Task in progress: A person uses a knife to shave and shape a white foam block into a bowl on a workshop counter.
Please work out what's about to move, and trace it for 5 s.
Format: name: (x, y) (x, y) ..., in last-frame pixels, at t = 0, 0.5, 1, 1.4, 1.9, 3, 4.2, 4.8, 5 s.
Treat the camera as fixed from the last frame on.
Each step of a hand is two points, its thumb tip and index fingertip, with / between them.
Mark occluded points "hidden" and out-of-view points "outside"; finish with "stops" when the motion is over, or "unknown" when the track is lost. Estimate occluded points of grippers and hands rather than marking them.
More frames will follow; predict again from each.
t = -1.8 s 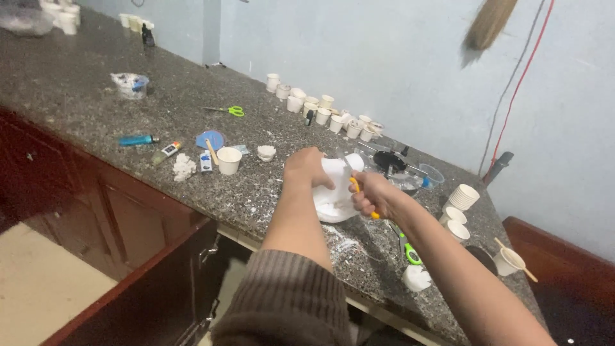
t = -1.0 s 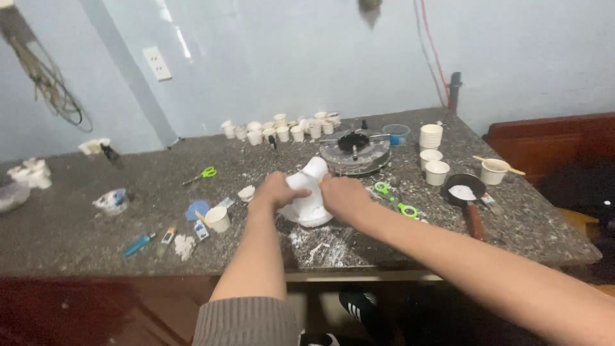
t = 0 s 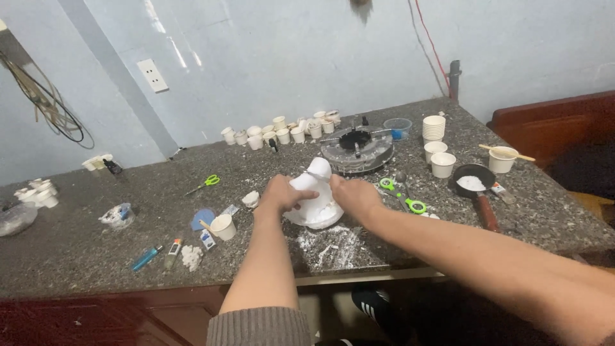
yellow-handled knife: (329, 180) (326, 183) (327, 183) (328, 178) (330, 171) (333, 167) (336, 179) (330, 180) (342, 176)
right hand: (348, 195)/(348, 195) (333, 193)/(338, 198) (340, 197)/(341, 199) (347, 188)/(343, 186) (337, 178)/(338, 175) (336, 172)/(347, 181) (347, 189)/(351, 194) (343, 187)/(347, 192) (352, 182)/(358, 190)

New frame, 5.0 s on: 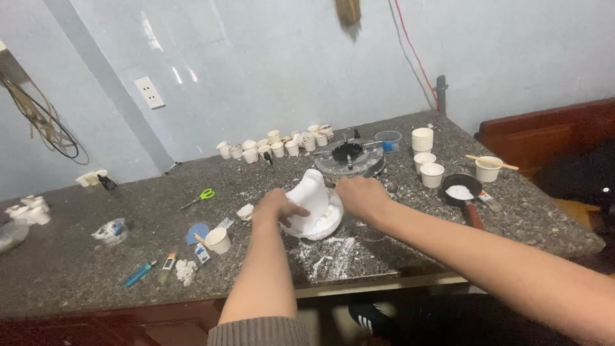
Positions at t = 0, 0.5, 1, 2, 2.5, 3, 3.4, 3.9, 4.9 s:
white foam block: (308, 199) (308, 199) (315, 202) (315, 202) (292, 218) (284, 206) (293, 180) (306, 184) (304, 198)
yellow-handled knife: (335, 186) (333, 185) (359, 183) (325, 154) (312, 156) (325, 155) (326, 157) (315, 165) (333, 186)
left hand: (306, 217)/(290, 204) (286, 211)/(282, 195) (257, 255)/(225, 229) (299, 224)/(289, 195) (284, 237)/(275, 225) (257, 225)/(274, 193) (282, 182)/(297, 162) (292, 183)/(302, 166) (307, 200)/(297, 179)
right hand: (345, 192)/(351, 200) (346, 197)/(350, 202) (376, 186)/(378, 187) (324, 155)/(338, 159) (318, 157)/(322, 177) (333, 159)/(332, 179) (328, 156)/(331, 179) (319, 167)/(322, 187) (332, 200)/(340, 203)

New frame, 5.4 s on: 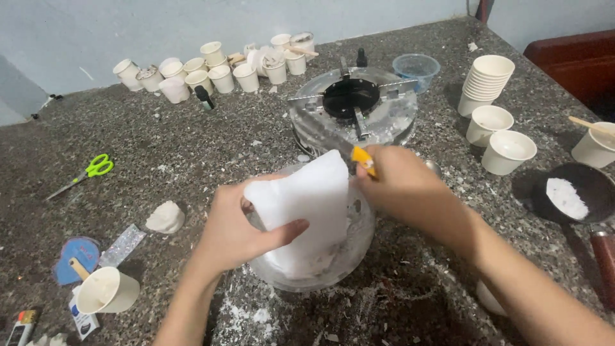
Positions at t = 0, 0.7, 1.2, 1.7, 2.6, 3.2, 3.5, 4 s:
white foam block: (303, 210) (316, 207) (332, 198) (332, 197) (325, 197) stops
yellow-handled knife: (354, 152) (369, 189) (341, 207) (348, 200) (345, 196) (360, 193) (381, 157) (372, 160)
left hand: (303, 227)/(297, 179) (308, 240)/(302, 194) (321, 242)/(307, 219) (315, 239)/(308, 227) (320, 243)/(314, 204) (314, 244)/(305, 211) (313, 243)/(308, 208) (310, 246)/(308, 217)
right hand: (363, 180)/(359, 192) (366, 199)/(383, 190) (346, 222)/(346, 157) (346, 214)/(351, 148) (337, 207)/(333, 150) (362, 204)/(370, 199) (393, 153)/(394, 205) (373, 164)/(398, 205)

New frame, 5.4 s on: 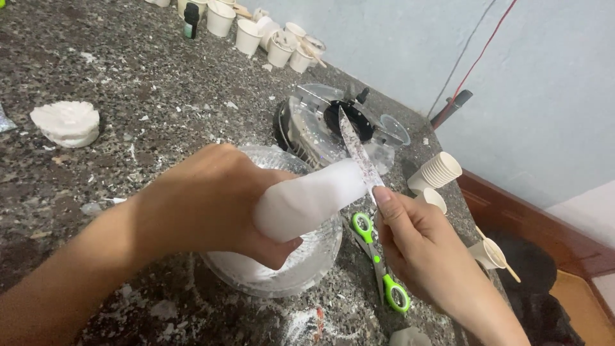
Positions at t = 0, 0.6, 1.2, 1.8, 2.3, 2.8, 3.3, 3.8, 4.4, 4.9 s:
yellow-handled knife: (375, 185) (374, 185) (371, 183) (370, 183) (371, 182) (370, 183) (367, 185) (367, 184) stops
right hand: (376, 190)/(395, 248) (375, 190)/(393, 247) (373, 188)/(400, 241) (371, 189)/(390, 241) (375, 188)/(399, 234) (374, 190)/(398, 239) (367, 191)/(380, 252) (367, 191)/(387, 239) (366, 189)/(394, 231) (363, 194)/(374, 245)

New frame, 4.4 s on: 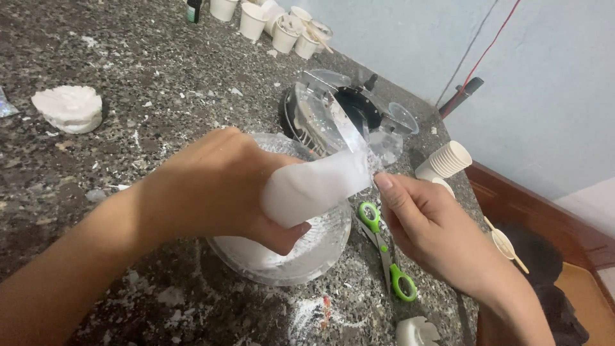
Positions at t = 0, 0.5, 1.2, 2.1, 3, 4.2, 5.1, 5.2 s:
yellow-handled knife: (374, 170) (373, 172) (372, 173) (370, 175) (368, 179) (365, 185) (366, 198) (375, 192)
left hand: (293, 228)/(287, 205) (291, 231)/(289, 202) (293, 232)/(297, 196) (292, 234)/(299, 198) (291, 231)/(289, 205) (290, 232)/(291, 201) (287, 231)/(279, 198) (288, 228)/(282, 192)
right hand: (377, 177)/(405, 220) (373, 181)/(384, 234) (372, 180)/(385, 232) (370, 184)/(388, 230) (366, 190)/(375, 240) (357, 194)/(361, 248) (375, 219)/(365, 253) (380, 208)/(373, 249)

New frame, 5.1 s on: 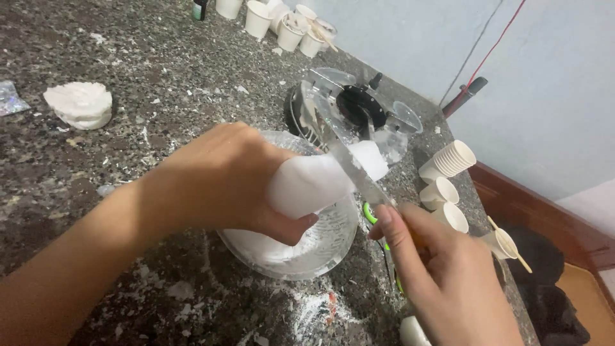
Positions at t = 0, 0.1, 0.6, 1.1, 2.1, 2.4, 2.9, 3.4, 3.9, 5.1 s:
yellow-handled knife: (375, 195) (383, 189) (395, 183) (407, 189) (379, 219) (391, 218) (424, 231) (421, 207) (357, 203) (346, 186)
left hand: (296, 227)/(288, 195) (297, 225)/(291, 189) (297, 226)/(285, 192) (296, 225)/(277, 195) (294, 220)/(276, 184) (292, 222)/(278, 185) (293, 222)/(266, 189) (292, 225)/(271, 185) (295, 224)/(274, 188) (299, 219)/(267, 194)
right hand: (384, 216)/(373, 250) (389, 206)/(381, 246) (398, 198)/(395, 241) (398, 208)/(444, 249) (380, 241)/(422, 283) (387, 236)/(424, 278) (430, 252)/(434, 272) (426, 236)/(422, 240) (371, 241)/(357, 195) (352, 210)/(339, 184)

